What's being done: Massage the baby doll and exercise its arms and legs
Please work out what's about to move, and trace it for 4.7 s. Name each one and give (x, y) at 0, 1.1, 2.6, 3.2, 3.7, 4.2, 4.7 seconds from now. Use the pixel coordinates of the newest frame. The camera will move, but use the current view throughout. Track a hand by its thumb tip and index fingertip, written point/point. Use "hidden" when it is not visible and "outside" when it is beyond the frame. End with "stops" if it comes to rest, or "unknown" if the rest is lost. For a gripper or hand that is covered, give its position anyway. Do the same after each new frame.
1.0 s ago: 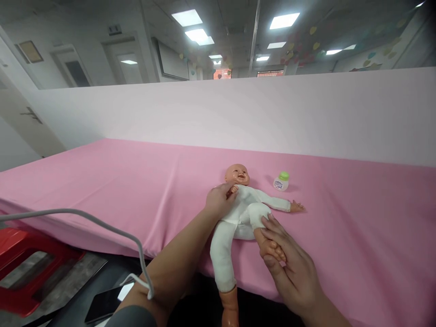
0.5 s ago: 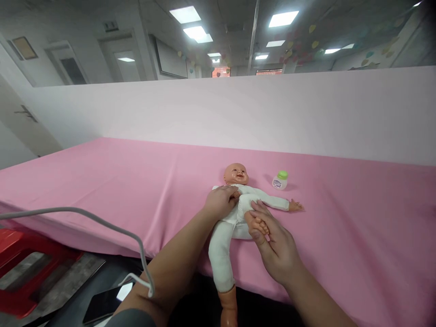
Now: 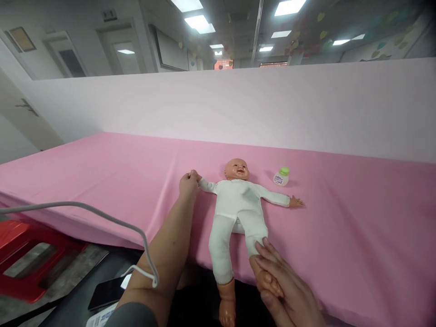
left hand: (195, 171)/(198, 176) (235, 190)/(236, 181) (191, 170)/(195, 175) (238, 192)/(240, 183) (221, 178)/(222, 173) (190, 171)/(195, 174) (194, 170)/(199, 172)
right hand: (262, 292)/(256, 258) (256, 255)/(253, 228) (262, 304)/(257, 269) (259, 243)/(256, 220) (268, 251)/(263, 226) (263, 298)/(257, 266) (265, 295)/(259, 263)

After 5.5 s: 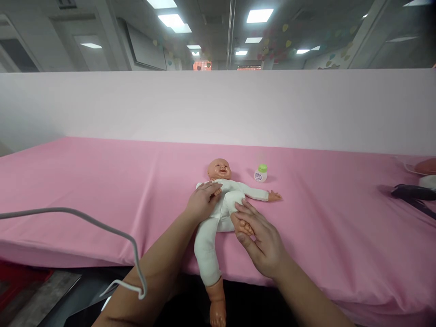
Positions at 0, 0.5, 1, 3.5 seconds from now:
left hand: (219, 195)/(223, 186) (191, 177)/(191, 173) unknown
right hand: (237, 236)/(233, 215) (255, 273)/(246, 242) (243, 308)/(236, 273) unknown

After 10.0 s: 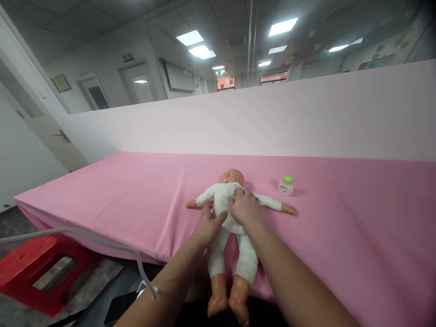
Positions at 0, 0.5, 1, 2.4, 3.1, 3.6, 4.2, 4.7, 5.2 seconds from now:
left hand: (227, 212)/(217, 202) (230, 208)/(217, 192) (234, 217)/(218, 187) (233, 241)/(236, 215) (238, 224)/(232, 205) (239, 219)/(232, 200) (242, 208)/(233, 192) (242, 203)/(233, 188) (239, 195)/(233, 188)
right hand: (233, 199)/(237, 193) (238, 207)/(240, 189) (237, 216)/(247, 190) (237, 246)/(236, 216) (232, 233)/(234, 207) (235, 226)/(235, 202) (233, 217)/(236, 192) (232, 212)/(234, 187) (231, 204)/(232, 187)

